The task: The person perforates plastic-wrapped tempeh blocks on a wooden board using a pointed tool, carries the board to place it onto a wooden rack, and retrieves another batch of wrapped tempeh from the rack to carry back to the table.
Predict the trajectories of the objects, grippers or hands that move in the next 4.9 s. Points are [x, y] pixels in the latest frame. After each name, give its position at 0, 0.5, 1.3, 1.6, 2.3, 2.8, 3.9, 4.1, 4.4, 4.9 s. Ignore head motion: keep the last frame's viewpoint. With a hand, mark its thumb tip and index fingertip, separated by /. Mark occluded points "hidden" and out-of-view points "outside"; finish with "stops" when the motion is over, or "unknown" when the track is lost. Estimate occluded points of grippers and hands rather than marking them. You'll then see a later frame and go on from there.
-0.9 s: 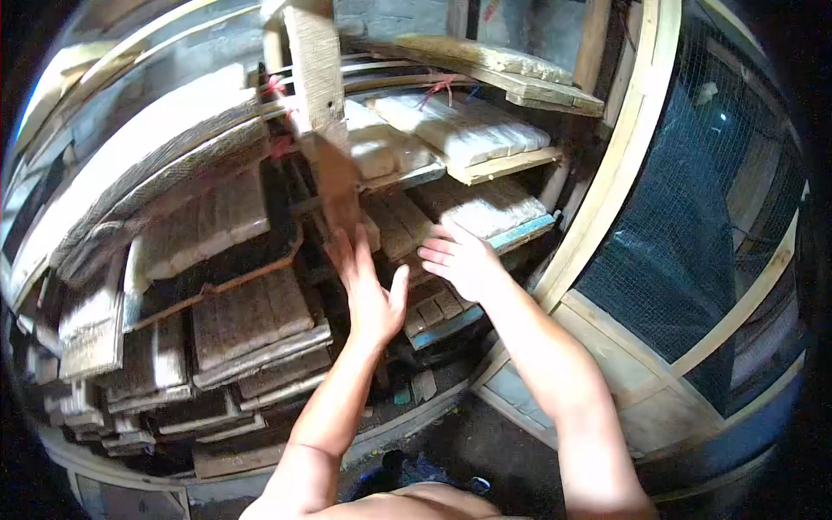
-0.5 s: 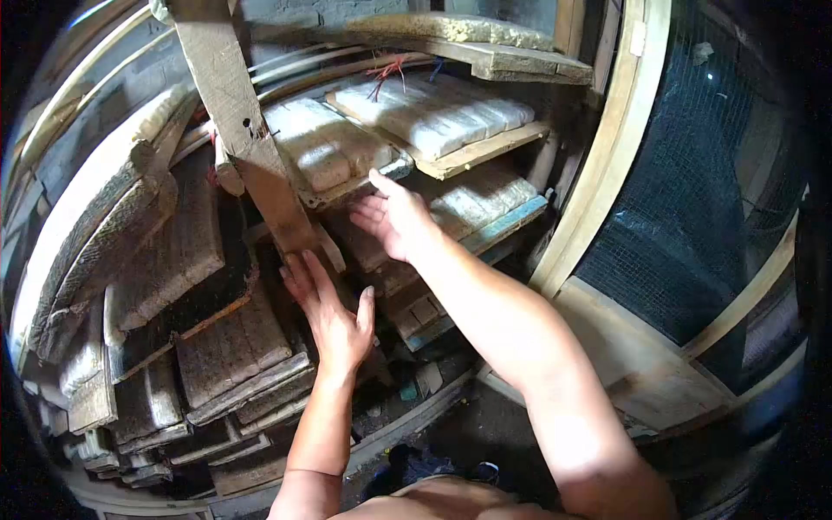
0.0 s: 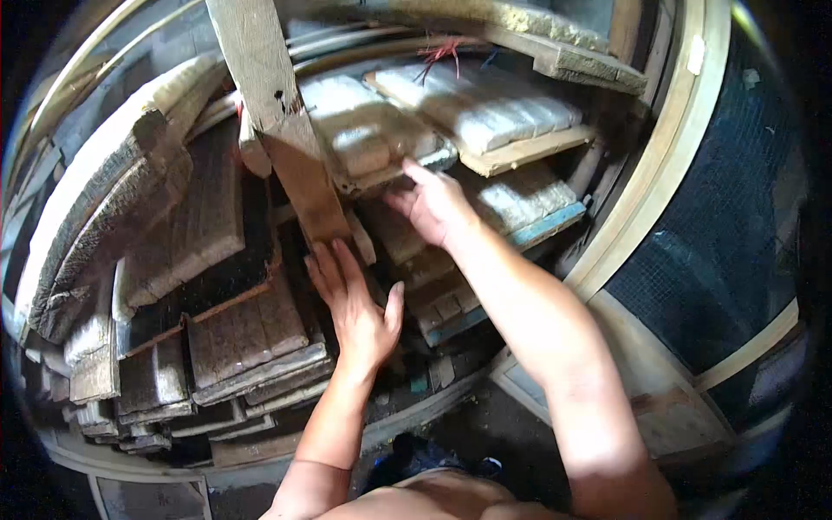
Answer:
wooden board with plastic-wrapped tempeh: [367, 127] [375, 143] [383, 152] [414, 183] [421, 188] [487, 292] outside outside outside outside
left hand: [397, 286]/[338, 242] [391, 286]/[338, 242] [386, 290]/[337, 245] [386, 309]/[351, 263] [329, 242]/[404, 207] [329, 300]/[438, 262] outside outside outside [491, 507]/outside
right hand: [406, 159]/[397, 156] [424, 175]/[416, 175] [433, 211]/[420, 196] [473, 251]/[457, 250] [489, 259]/[478, 248] [564, 390]/[548, 347] outside outside outside outside

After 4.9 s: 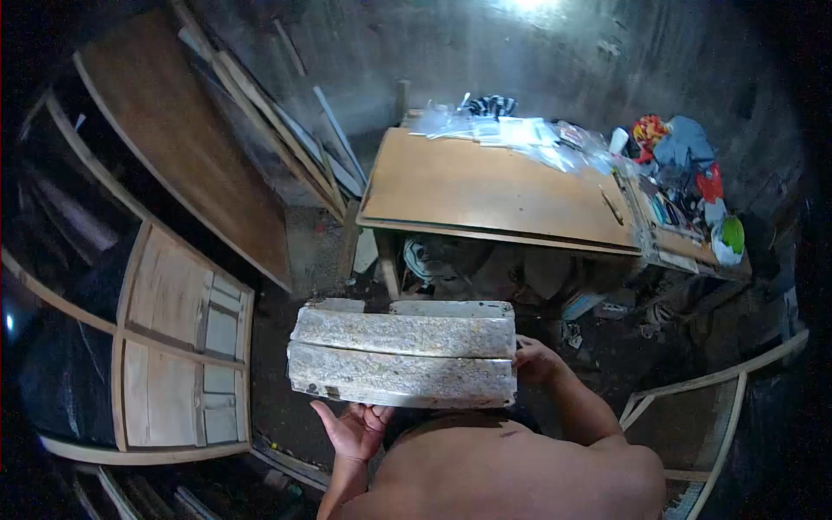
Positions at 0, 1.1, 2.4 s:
wooden board with plastic-wrapped tempeh: [403, 352] [417, 351] [436, 330]
left hand: [306, 404]/[362, 373] [328, 371]/[389, 373] [344, 362]/[357, 359]
right hand: [513, 361]/[485, 342] [514, 382]/[503, 353] [577, 318]/[587, 309]

